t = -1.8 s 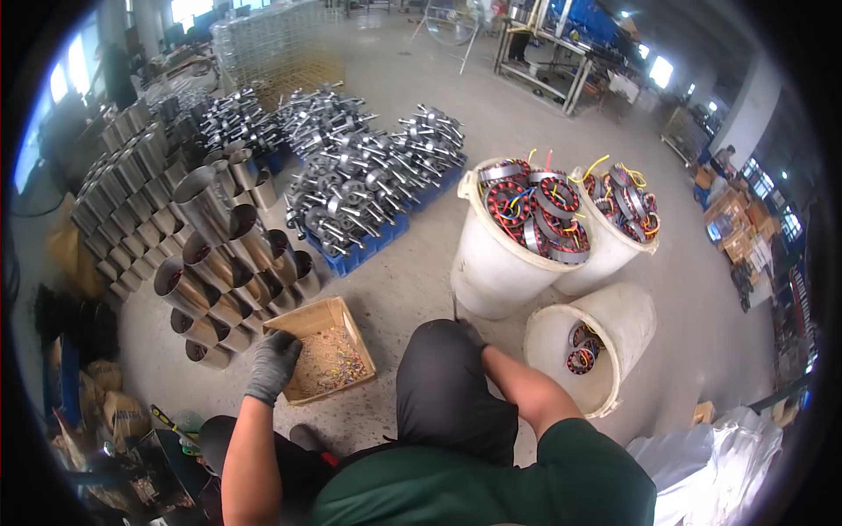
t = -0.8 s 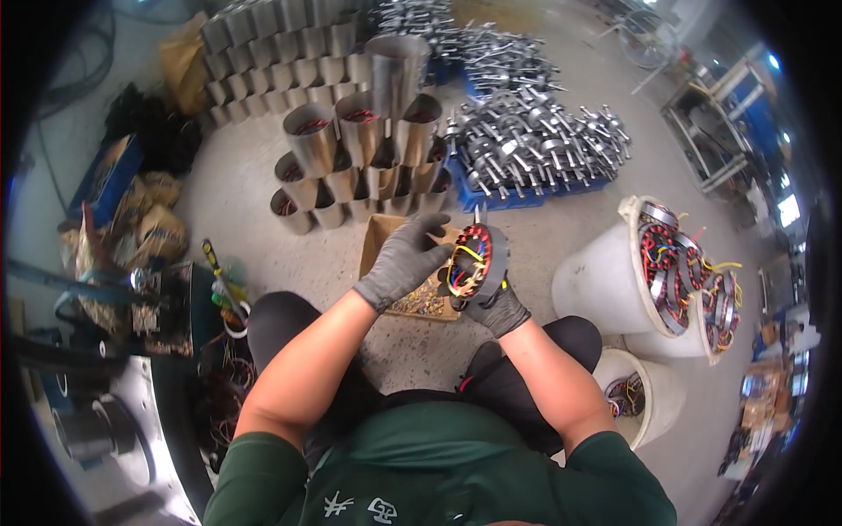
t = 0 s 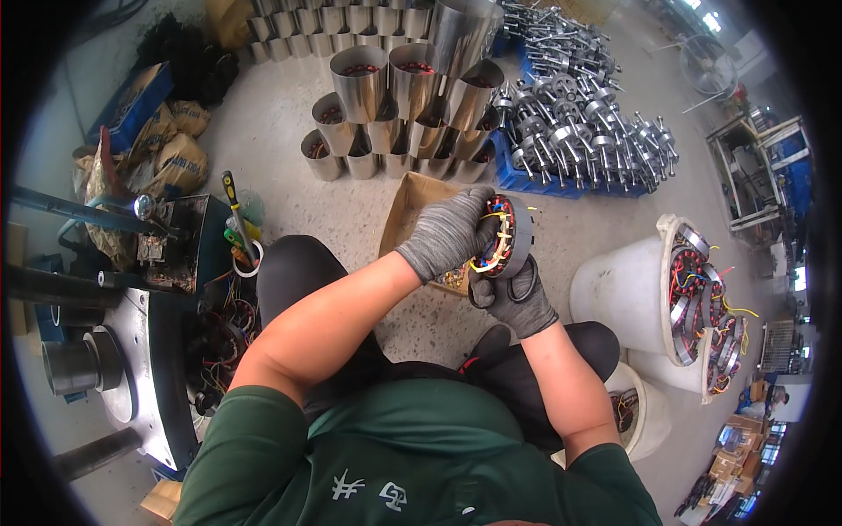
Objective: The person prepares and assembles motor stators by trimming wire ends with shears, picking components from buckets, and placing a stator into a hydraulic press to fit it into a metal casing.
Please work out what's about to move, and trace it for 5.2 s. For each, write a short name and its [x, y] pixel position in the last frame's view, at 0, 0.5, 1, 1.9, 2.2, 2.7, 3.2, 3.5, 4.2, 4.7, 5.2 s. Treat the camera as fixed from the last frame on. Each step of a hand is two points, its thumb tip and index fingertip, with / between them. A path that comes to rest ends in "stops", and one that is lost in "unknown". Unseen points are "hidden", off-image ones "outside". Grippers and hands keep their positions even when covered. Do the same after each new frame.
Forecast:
black-handled shears: [507, 283] [501, 286] [526, 260] [519, 266] [493, 278] [484, 264] [483, 257] [489, 252] [465, 269] [494, 253] [481, 265]
motor stator with coloured leads: [503, 238] [502, 240] [536, 221] [528, 225] [480, 235] [428, 235] [424, 247] [423, 239] [426, 244] [418, 250] [417, 257]
left hand: [492, 228]/[488, 198] [487, 213]/[475, 211] [473, 189]/[471, 198] [486, 200]/[491, 197] [490, 210]/[492, 202] [428, 216]/[436, 214] [439, 215]/[441, 218] [441, 208]/[437, 216] [440, 217]/[435, 221] [444, 220]/[438, 229] [445, 235]/[434, 238]
right hand: [503, 237]/[479, 244] [499, 245]/[480, 253] [533, 232]/[513, 223] [523, 230]/[505, 231] [490, 246]/[476, 248] [472, 264]/[470, 251] [471, 255]/[468, 254] [473, 258]/[471, 242] [453, 271]/[446, 272] [482, 253]/[477, 240] [465, 277]/[465, 269]

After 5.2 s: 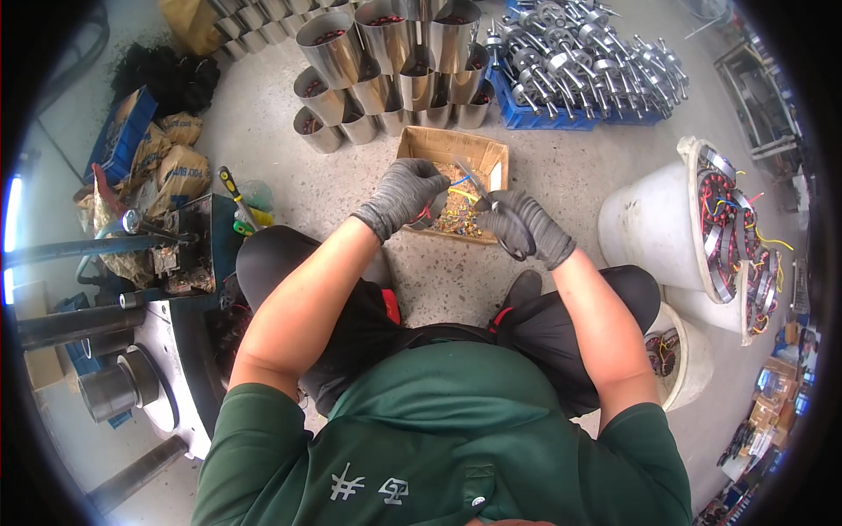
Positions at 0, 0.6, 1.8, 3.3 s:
black-handled shears: [493, 208] [489, 210] [687, 232] hidden
motor stator with coloured leads: [424, 210] [419, 209] [267, 294] hidden
left hand: [448, 182]/[439, 188] [447, 183]/[435, 186] [263, 278]/[263, 277] [249, 135]/[254, 127]
right hand: [477, 223]/[477, 215] [475, 217]/[474, 220] [681, 223]/[681, 200] [638, 352]/[643, 350]

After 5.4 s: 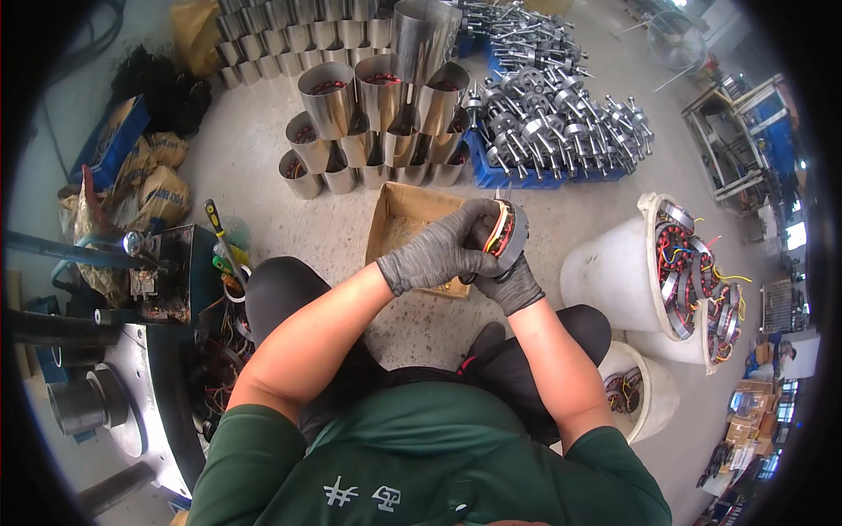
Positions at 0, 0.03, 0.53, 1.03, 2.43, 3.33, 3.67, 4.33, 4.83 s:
black-handled shears: [482, 274] [482, 274] [490, 205] [538, 219] [528, 227] [459, 270] [467, 259] stops
motor stator with coloured leads: [505, 235] [505, 236] [494, 245] [488, 231] [491, 233] [424, 242] [415, 258] [416, 255] [422, 253]
left hand: [496, 271]/[496, 210] [497, 272]/[496, 211] [497, 288]/[487, 235] [463, 261]/[449, 249] [431, 195]/[435, 187] [423, 216]/[427, 218] [424, 221]/[429, 225] [431, 226]/[433, 228] [434, 231]/[435, 234]
right hand: [473, 232]/[457, 224] [471, 231]/[457, 225] [479, 241]/[464, 222] [504, 223]/[522, 208] [508, 220]/[495, 210] [460, 266]/[442, 271] [458, 255]/[447, 266] [455, 263]/[444, 259] [459, 262]/[452, 259]

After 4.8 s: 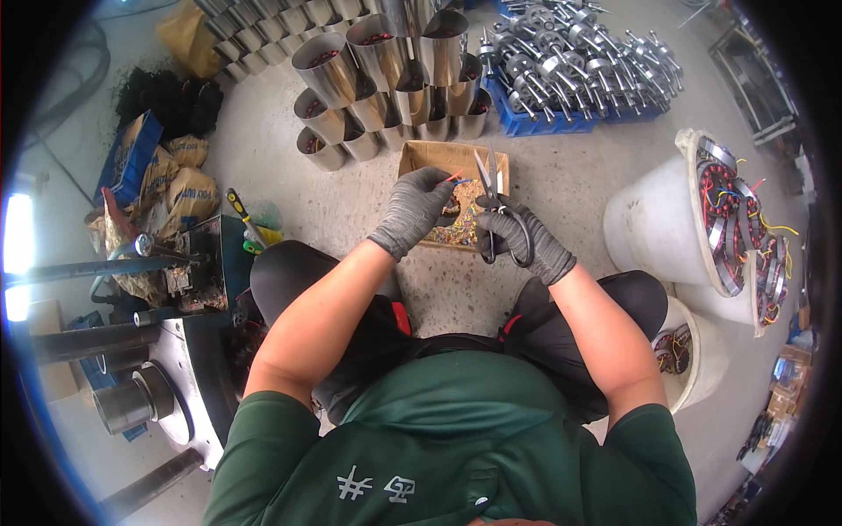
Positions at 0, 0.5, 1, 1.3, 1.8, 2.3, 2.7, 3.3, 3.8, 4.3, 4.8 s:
black-handled shears: [497, 209] [489, 217] [558, 178] [587, 166] [710, 226] [697, 384] [676, 384] [689, 386] [608, 362] [603, 343] [700, 381]
motor stator with coloured leads: [443, 209] [447, 218] [313, 183] [261, 287] hidden hidden hidden hidden hidden hidden hidden
white plastic bucket: [688, 354] [688, 354] [688, 354] [688, 354] [688, 354] [662, 366] [658, 364] [666, 362] [670, 358] [670, 358] [684, 353]
left hand: [452, 184]/[454, 187] [453, 195]/[450, 191] [297, 157]/[305, 157] [240, 241]/[243, 243] [244, 318]/[245, 310] [251, 229]/[248, 214] [426, 145]/[434, 131] [409, 182]/[411, 179] [395, 200]/[397, 198] [404, 207]/[404, 205] [419, 203]/[419, 202]
right hand: [483, 214]/[476, 212] [473, 221]/[475, 231] [541, 175]/[533, 157] [576, 161]/[564, 149] [700, 218]/[701, 204] [687, 375]/[700, 383] [669, 374]/[679, 380] [683, 369]/[696, 374] [600, 359]/[607, 365] [601, 344]/[607, 344] [693, 370]/[702, 379]

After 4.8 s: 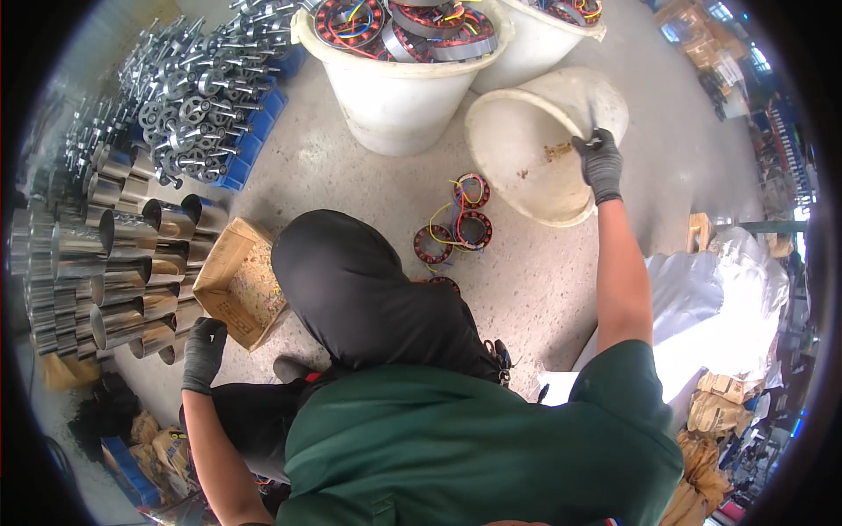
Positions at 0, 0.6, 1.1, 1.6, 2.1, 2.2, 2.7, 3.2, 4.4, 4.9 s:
black-handled shears: [595, 139] [692, 209] [662, 210] [471, 254] [456, 258] [462, 225] [233, 215] [220, 275] [247, 262] [215, 268]
motor stator with coloured leads: [442, 289] [442, 289] [442, 289] [442, 289] [449, 272] [436, 248] [126, 258] [187, 328] [159, 326] [200, 357]
white plastic bucket: [546, 142] [657, 167] [637, 160] [649, 179] stops
left hand: [222, 329]/[222, 328] [220, 329]/[219, 331] [214, 341]/[215, 341] [216, 354]/[216, 353] [210, 335]/[210, 330] [205, 327]/[204, 322] [175, 290]/[171, 282] [210, 266]/[219, 264] [153, 305]/[163, 293] [209, 305]/[210, 299]
right hand: [576, 141]/[596, 136] [701, 197]/[695, 191] [685, 212]/[676, 206] [475, 260]/[475, 255] [455, 264]/[454, 252] [454, 230]/[452, 217] [198, 196]/[200, 202] [208, 278]/[210, 287] [224, 260]/[224, 264] [212, 302]/[209, 270]

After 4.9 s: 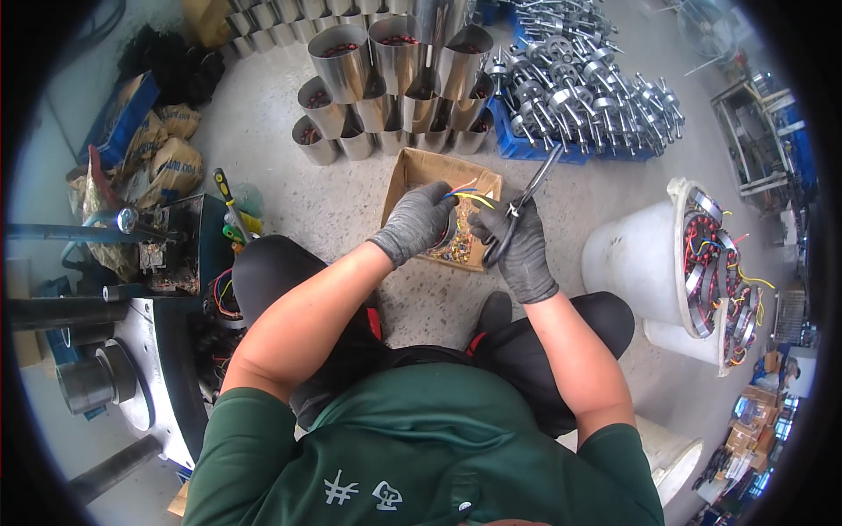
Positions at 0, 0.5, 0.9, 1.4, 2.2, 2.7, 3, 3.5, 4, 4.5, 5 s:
black-handled shears: [517, 209] [496, 209] [477, 233] [470, 241] [468, 238] [488, 227] [488, 235] [436, 276] [460, 238] [559, 217] [674, 243]
motor stator with coloured leads: [439, 230] [439, 231] [423, 217] [428, 224] [419, 234] [427, 239] [423, 224] [406, 209] [423, 214] [351, 177] [239, 281]
left hand: [455, 199]/[453, 194] [448, 204]/[453, 207] [435, 196]/[442, 191] [433, 206]/[440, 201] [441, 210]/[439, 218] [435, 216]/[438, 208] [433, 211]/[433, 200] [405, 177]/[405, 164] [416, 188]/[416, 172] [324, 137]/[340, 130] [238, 246]/[245, 239]
right hand: [483, 215]/[501, 195] [479, 216]/[486, 207] [468, 229]/[465, 233] [459, 231]/[458, 253] [451, 246]/[449, 231] [473, 230]/[471, 238] [478, 227]/[469, 240] [428, 283]/[413, 280] [452, 236]/[448, 243] [545, 217]/[529, 209] [662, 245]/[663, 231]

